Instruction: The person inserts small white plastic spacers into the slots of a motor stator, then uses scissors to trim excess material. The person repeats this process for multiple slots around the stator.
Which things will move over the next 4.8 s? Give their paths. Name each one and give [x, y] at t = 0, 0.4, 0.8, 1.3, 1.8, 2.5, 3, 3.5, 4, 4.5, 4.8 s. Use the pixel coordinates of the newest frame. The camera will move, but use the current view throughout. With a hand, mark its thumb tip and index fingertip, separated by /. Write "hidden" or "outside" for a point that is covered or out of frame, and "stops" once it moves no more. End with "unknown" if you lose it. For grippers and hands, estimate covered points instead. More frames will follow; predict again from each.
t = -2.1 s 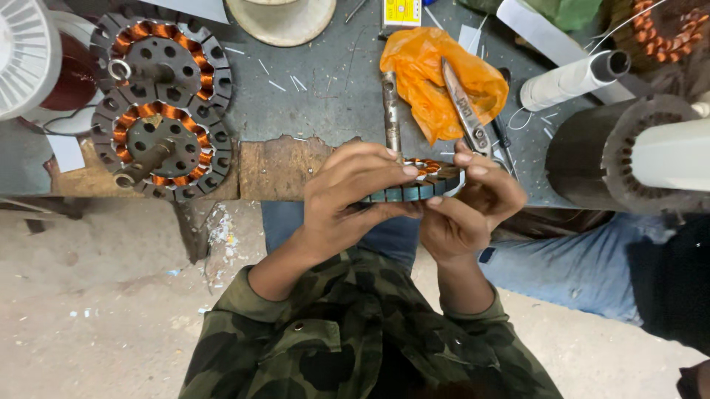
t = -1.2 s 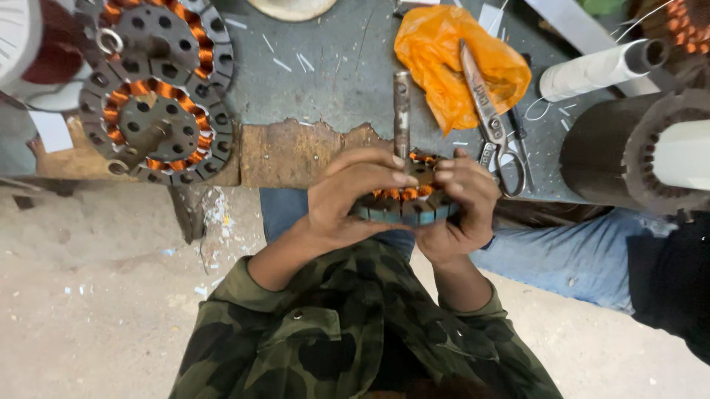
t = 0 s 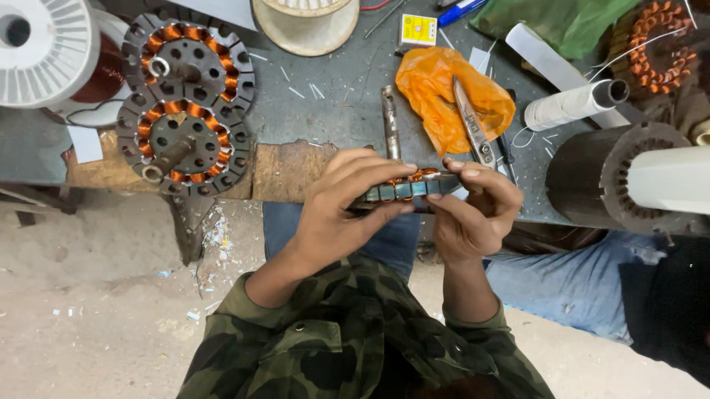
copper-wound motor stator with shaft: [405, 186] [401, 191] [392, 172] [396, 156] stops
large metal scissors: [477, 135] [477, 135] [477, 135] [499, 162] [509, 183] [512, 273] [444, 259] [451, 240] [465, 234] [451, 236] [450, 239]
white plastic strip: [460, 194] [460, 194] [460, 194] [460, 194] [460, 194] [452, 205] [481, 205] [491, 203] [476, 175] stops
left hand: [402, 212]/[403, 166] [404, 215]/[409, 174] [400, 191]/[400, 155] [417, 223]/[427, 199] [432, 231]/[451, 218] [438, 214]/[436, 191] [453, 214]/[453, 189] [461, 208]/[461, 180] [461, 207]/[473, 186] [458, 209]/[458, 174] [456, 211]/[457, 177]
right hand: [425, 188]/[436, 195] [419, 199]/[427, 203] [420, 177]/[423, 177] [485, 216]/[501, 189] [492, 225]/[507, 176] [447, 294]/[488, 259] [439, 319]/[429, 239] [427, 293]/[448, 223] [451, 294]/[457, 213] [430, 292]/[442, 216] [423, 272]/[443, 218]

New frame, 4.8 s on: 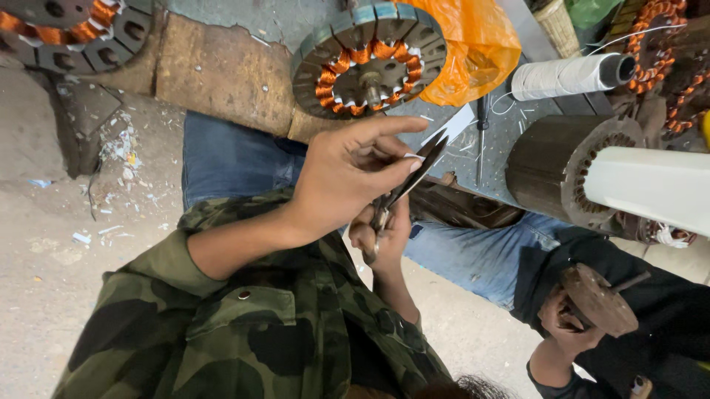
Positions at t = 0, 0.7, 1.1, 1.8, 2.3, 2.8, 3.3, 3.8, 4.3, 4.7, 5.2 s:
copper-wound motor stator with shaft: [368, 62] [368, 62] [368, 62] [368, 62] [347, 116] [353, 127] [357, 118] [359, 124] [380, 88] [351, 94] hidden
large metal scissors: [393, 195] [439, 103] stops
small white plastic spacer: [415, 158] [356, 178] hidden hidden [363, 172] [356, 165] [357, 153] hidden hidden hidden hidden
left hand: [414, 164]/[424, 123] [344, 179]/[351, 164] [333, 141]/[341, 113] [324, 68]/[336, 13] [328, 151]/[342, 100] [332, 167]/[347, 110] [336, 153]/[360, 107] [343, 161]/[367, 114] [369, 129]/[375, 91] [369, 118]/[380, 75] [378, 106]/[391, 53]
right hand: [358, 225]/[390, 172] [429, 169]/[466, 120] [382, 195]/[390, 186] [392, 201]/[404, 189] [354, 183]/[367, 182] [356, 178]/[366, 171] [354, 168]/[359, 157] [376, 183]/[369, 170] [310, 123]/[300, 103] [122, 267]/[96, 278] [127, 270]/[104, 283]

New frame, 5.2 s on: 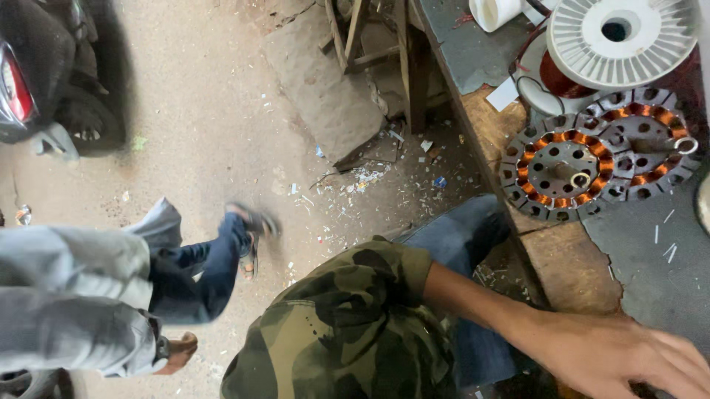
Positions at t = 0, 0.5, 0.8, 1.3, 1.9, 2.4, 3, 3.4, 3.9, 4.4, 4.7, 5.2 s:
left hand: outside outside outside outside outside outside outside outside outside outside/[706, 398] outside outside
right hand: [363, 291]/[348, 283] [367, 286]/[347, 279] [367, 288]/[350, 281] outside outside outside outside outside outside outside outside outside

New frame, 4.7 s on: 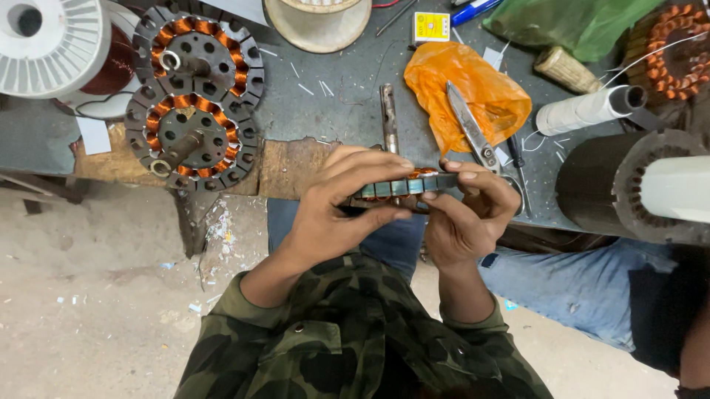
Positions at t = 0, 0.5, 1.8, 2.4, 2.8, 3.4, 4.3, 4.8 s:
copper-wound motor stator with shaft: [402, 184] [399, 187] [403, 150] stops
large metal scissors: [483, 150] [483, 150] [565, 255] [443, 264] [460, 241] [473, 237] [487, 220] [485, 152]
white plastic strip: [500, 156] [500, 156] [476, 211] [496, 204] [496, 209] [485, 184] stops
small white plastic spacer: hidden hidden hidden hidden hidden [475, 204] [473, 207] [443, 222]
left hand: [403, 217]/[403, 169] [398, 205]/[403, 171] [448, 230]/[468, 220] [464, 212]/[468, 192] [469, 214]/[472, 186] [474, 210]/[483, 183] [472, 213]/[476, 182] [432, 225]/[444, 209]
right hand: [421, 188]/[428, 195] [410, 189]/[420, 195] [522, 260]/[585, 229] [425, 313]/[436, 252] [439, 298]/[453, 229] [458, 297]/[469, 224] [440, 261]/[481, 216] [481, 202]/[501, 160]

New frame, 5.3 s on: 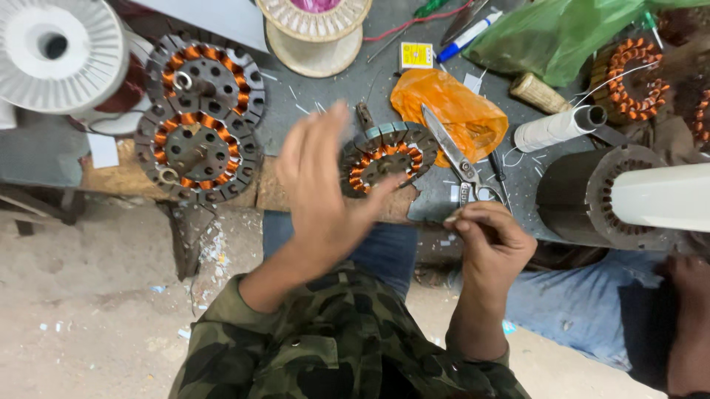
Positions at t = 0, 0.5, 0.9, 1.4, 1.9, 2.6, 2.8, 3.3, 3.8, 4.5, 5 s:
copper-wound motor stator with shaft: [387, 158] [371, 189] [388, 197] [392, 198] [392, 199] [399, 197] [395, 196] [396, 202] [398, 202] [393, 201] [401, 198]
black-handled screwdriver: [498, 175] [498, 175] [498, 180] [539, 248] [508, 211] [518, 217] [496, 159] [478, 168] stops
small white plastic spacer: hidden hidden hidden hidden hidden hidden hidden hidden [446, 241] [409, 219] [417, 207]
left hand: [383, 178]/[337, 132] [368, 208]/[361, 178] [384, 221]/[380, 179] [395, 221]/[393, 180] [397, 219]/[395, 179] [404, 211]/[403, 177] [400, 211]/[399, 176] [399, 218]/[396, 185] [396, 218]/[395, 184] [396, 218]/[393, 185] [400, 215]/[400, 179]
right hand: [457, 220]/[465, 215] outside [507, 193]/[514, 191] [502, 233]/[535, 229] [475, 203]/[506, 202] [492, 194]/[504, 199] [505, 179]/[511, 160] outside [449, 245]/[461, 245] [406, 230]/[420, 221] [414, 226]/[418, 210]

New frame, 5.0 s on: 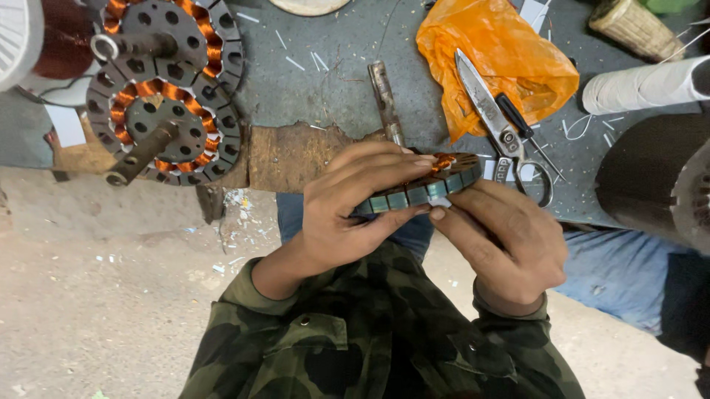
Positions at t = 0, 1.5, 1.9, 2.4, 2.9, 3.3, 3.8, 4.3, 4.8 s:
copper-wound motor stator with shaft: [418, 185] [430, 191] [418, 203] [411, 223] [413, 217] [404, 188] [421, 180] [422, 181] [426, 178]
black-handled screwdriver: [526, 131] [526, 131] [526, 131] [526, 131] [526, 131] [526, 131] [556, 135] [626, 211] [604, 198]
left hand: [417, 205]/[418, 163] [424, 221]/[438, 170] [421, 238]/[420, 167] [398, 256]/[404, 210] [405, 245]/[397, 203] [401, 199]/[380, 148] [421, 201]/[429, 152] [436, 207]/[437, 153] [438, 204]/[439, 149]
right hand: [433, 222]/[439, 207] [474, 220]/[454, 204] [431, 206]/[455, 168] [412, 228]/[446, 217] [428, 216]/[446, 208] [556, 154]/[567, 137] [555, 152]/[573, 149] [562, 204]/[620, 187] [541, 185]/[640, 166]

